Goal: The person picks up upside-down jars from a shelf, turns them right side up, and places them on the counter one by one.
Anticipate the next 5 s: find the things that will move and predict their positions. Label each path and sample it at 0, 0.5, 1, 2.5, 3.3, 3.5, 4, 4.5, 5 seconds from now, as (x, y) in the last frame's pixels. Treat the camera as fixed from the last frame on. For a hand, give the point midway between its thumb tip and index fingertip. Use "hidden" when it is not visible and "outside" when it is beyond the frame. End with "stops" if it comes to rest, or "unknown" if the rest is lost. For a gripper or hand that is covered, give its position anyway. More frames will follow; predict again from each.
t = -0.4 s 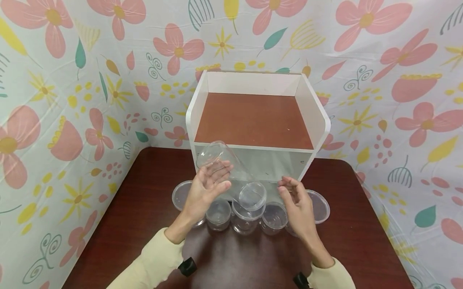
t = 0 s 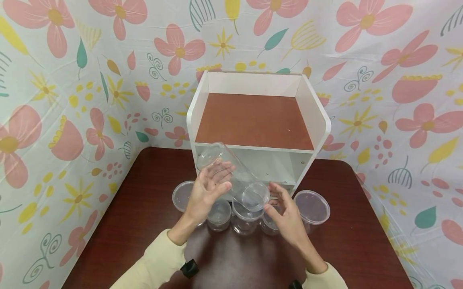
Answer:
tall clear plastic jar with lid: (234, 177) (236, 178) (236, 178) (270, 183) (291, 186) (295, 186) (318, 186) (344, 181) (368, 177)
left hand: (234, 171) (235, 173) (235, 174) (200, 159) (205, 151) stops
right hand: (274, 194) (262, 198) (261, 199) (300, 190) (325, 184) (330, 183) (352, 178) (376, 173) (395, 167)

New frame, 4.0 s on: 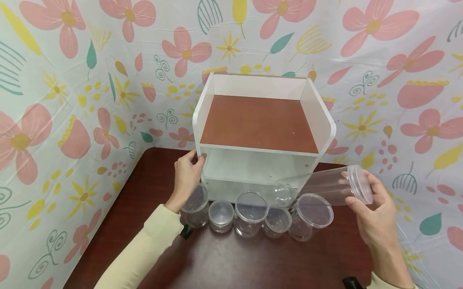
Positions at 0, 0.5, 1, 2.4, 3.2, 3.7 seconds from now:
tall clear plastic jar with lid: (323, 189) (349, 185) (373, 181) (349, 209) (341, 219) (338, 221)
right hand: (357, 182) (381, 177) (401, 171) (366, 197) (354, 208) (352, 210)

